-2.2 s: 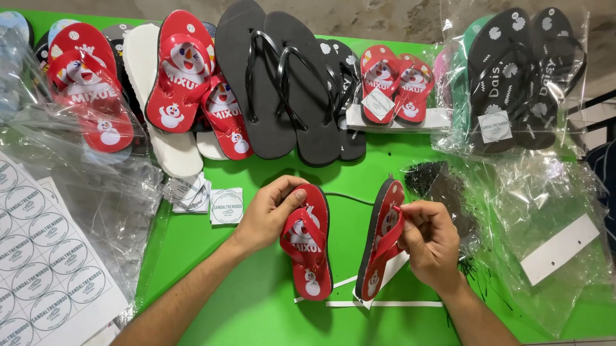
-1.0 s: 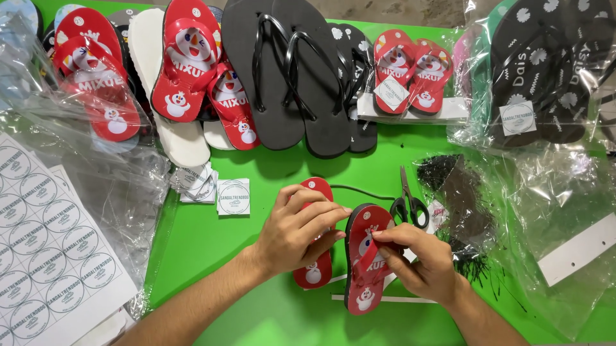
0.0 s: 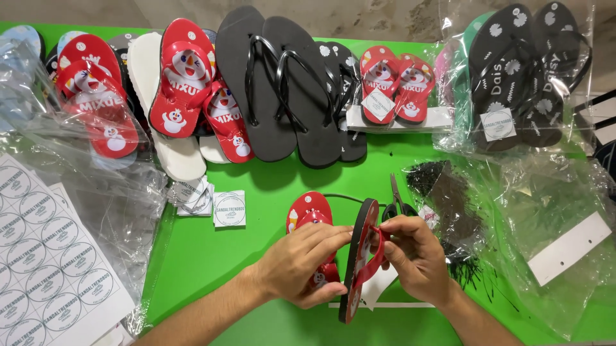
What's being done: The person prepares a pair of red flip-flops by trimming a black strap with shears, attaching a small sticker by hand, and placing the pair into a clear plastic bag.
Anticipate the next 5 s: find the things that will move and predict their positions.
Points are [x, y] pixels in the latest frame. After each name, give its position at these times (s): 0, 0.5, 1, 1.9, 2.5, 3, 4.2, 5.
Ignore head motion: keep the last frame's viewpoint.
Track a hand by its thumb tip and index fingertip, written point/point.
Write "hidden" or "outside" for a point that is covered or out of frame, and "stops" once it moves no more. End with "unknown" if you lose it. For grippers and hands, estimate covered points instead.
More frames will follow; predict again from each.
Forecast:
red Mixue flip-flop: [360, 259] [344, 253] [331, 249] [331, 270] [334, 259] [335, 258] [330, 263] [330, 260]
black-handled scissors: [398, 203] [398, 203] [396, 212] [397, 219] [396, 237] [389, 254] [382, 246] [380, 246]
left hand: [347, 288]/[351, 238] [335, 270]/[346, 224] [327, 270]/[336, 214] [326, 311]/[346, 214] [338, 281]/[330, 226] [335, 264]/[331, 225] [327, 258]/[334, 228] [328, 255]/[330, 227]
right hand: [386, 247]/[384, 232] [389, 253]/[380, 220] [397, 232]/[400, 220] [389, 234]/[400, 212] [405, 253]/[389, 234] [376, 276]/[383, 243] [374, 259]/[383, 235] [373, 258]/[380, 236]

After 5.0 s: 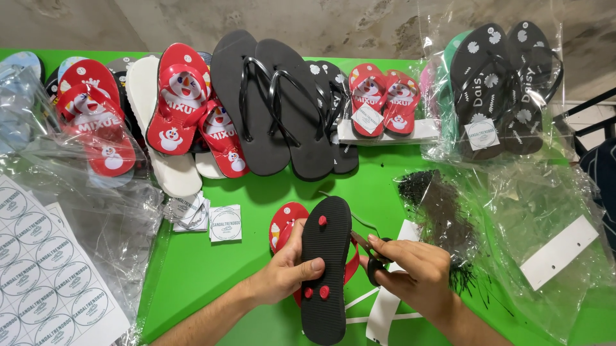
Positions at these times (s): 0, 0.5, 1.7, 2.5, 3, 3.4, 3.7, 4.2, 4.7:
red Mixue flip-flop: [325, 268] [328, 267] [336, 255] [338, 247] stops
black-handled scissors: [373, 253] [379, 255] [386, 265] [383, 269] [379, 267] [377, 267] [378, 265] [372, 272] [369, 269]
left hand: [323, 263]/[324, 236] [327, 266]/[326, 232] [332, 262]/[321, 222] [336, 259]/[318, 235] [338, 259]/[321, 234] [338, 258]/[322, 232] [333, 253]/[321, 226] [338, 256]/[328, 228] [338, 258]/[326, 230]
right hand: [367, 265]/[373, 243] [362, 264]/[380, 242] [371, 279]/[381, 255] [370, 282]/[384, 267] [362, 280]/[382, 267] [358, 278]/[378, 266] [358, 278]/[382, 265] [350, 287]/[372, 263] [349, 283]/[376, 266]

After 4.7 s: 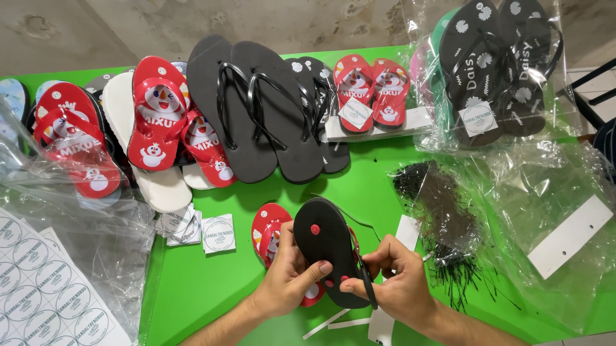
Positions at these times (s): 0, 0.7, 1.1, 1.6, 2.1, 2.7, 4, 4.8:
black-handled scissors: [364, 270] [373, 264] [368, 269] [370, 263] [366, 269] [369, 270] [371, 270] [377, 265]
right hand: [343, 286]/[371, 266] [349, 285]/[375, 256] [345, 288]/[369, 261] [350, 283]/[370, 259] [346, 290]/[366, 262] [347, 289]/[368, 262] [351, 290]/[371, 265] [356, 283]/[375, 255]

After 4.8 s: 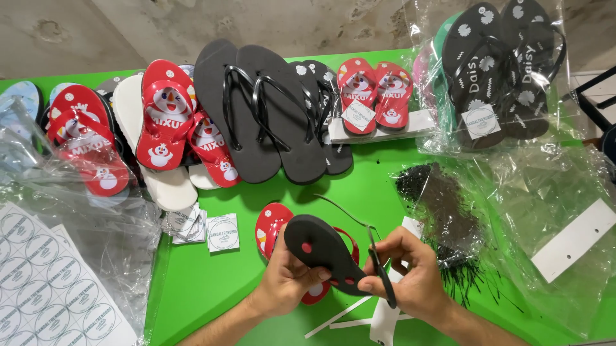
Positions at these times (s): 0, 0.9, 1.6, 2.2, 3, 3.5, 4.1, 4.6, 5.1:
red Mixue flip-flop: [327, 254] [297, 237] [300, 237] [301, 236] [298, 234] [308, 249] [313, 255] stops
black-handled scissors: [378, 265] [379, 268] [371, 266] [375, 267] [378, 263] [367, 273] [365, 276] stops
left hand: [328, 273]/[315, 231] [301, 270]/[300, 275] [300, 272]/[301, 266] [296, 268]/[294, 278] [297, 262]/[293, 272] [295, 279]/[290, 273] [298, 264]/[290, 276] stops
right hand: [358, 283]/[377, 255] [363, 296]/[384, 267] [354, 292]/[372, 263] [358, 296]/[375, 267] [361, 293]/[377, 260] [361, 312]/[368, 260] [354, 306]/[361, 263] [351, 309]/[358, 270] [351, 300]/[363, 273]

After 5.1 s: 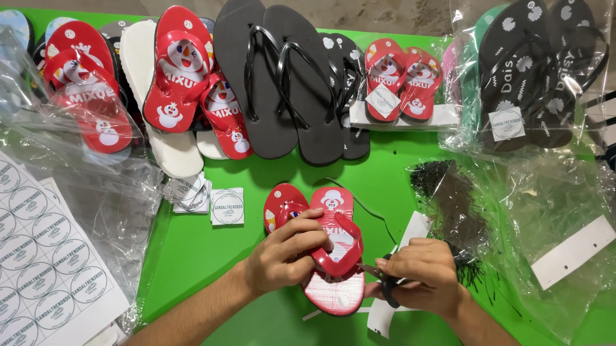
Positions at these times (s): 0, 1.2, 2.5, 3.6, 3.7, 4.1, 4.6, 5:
red Mixue flip-flop: [334, 250] [334, 251] [323, 230] [296, 223] [295, 226] [293, 234] [297, 236] [310, 223]
black-handled scissors: [381, 275] [381, 283] [403, 248] [385, 238] [383, 234] [366, 243] [355, 281] [355, 281]
left hand: [316, 248]/[304, 260] [320, 253]/[301, 263] [322, 246]/[309, 212] [291, 237]/[313, 194] [286, 237]/[324, 206] [269, 239]/[330, 217] [282, 227]/[318, 212] [288, 211]/[312, 217]
right hand: [364, 294]/[379, 268] [362, 306]/[373, 273] [374, 254]/[397, 226] [366, 256]/[384, 232] [365, 250]/[385, 228] [364, 260]/[371, 252] [347, 254]/[346, 242] [322, 250]/[342, 205]

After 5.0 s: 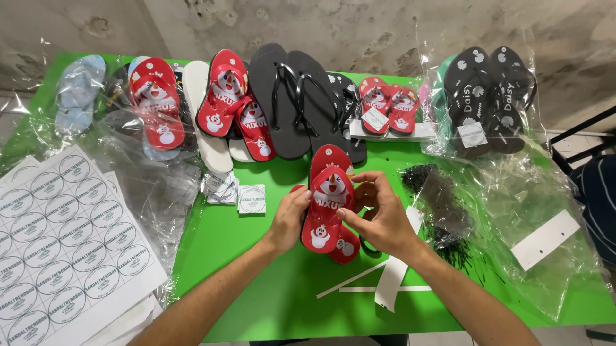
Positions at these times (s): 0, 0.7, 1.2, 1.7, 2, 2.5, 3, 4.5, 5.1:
red Mixue flip-flop: [327, 198] [330, 187] [345, 194] [352, 196] [352, 194] [366, 182] [356, 217] [366, 217] [366, 207]
red Mixue flip-flop: [341, 240] [341, 240] [341, 240] [341, 240] [341, 240] [341, 240] [319, 216] [323, 225] [323, 223]
black-handled scissors: [368, 240] [369, 195] [383, 174] stops
left hand: [308, 193]/[327, 198] [307, 186]/[324, 167] [327, 203]/[345, 177] [345, 216]/[350, 185] [336, 205]/[350, 182] [322, 197]/[334, 189] [307, 200]/[319, 187] [337, 221]/[335, 175] [322, 199]/[324, 172]
right hand: [338, 212]/[352, 179] [372, 212]/[366, 198] [354, 217]/[364, 175] [364, 216]/[369, 182] [364, 213]/[366, 183] [383, 193]/[383, 162] [368, 216]/[375, 211] [355, 219]/[357, 183] [364, 209]/[369, 182]

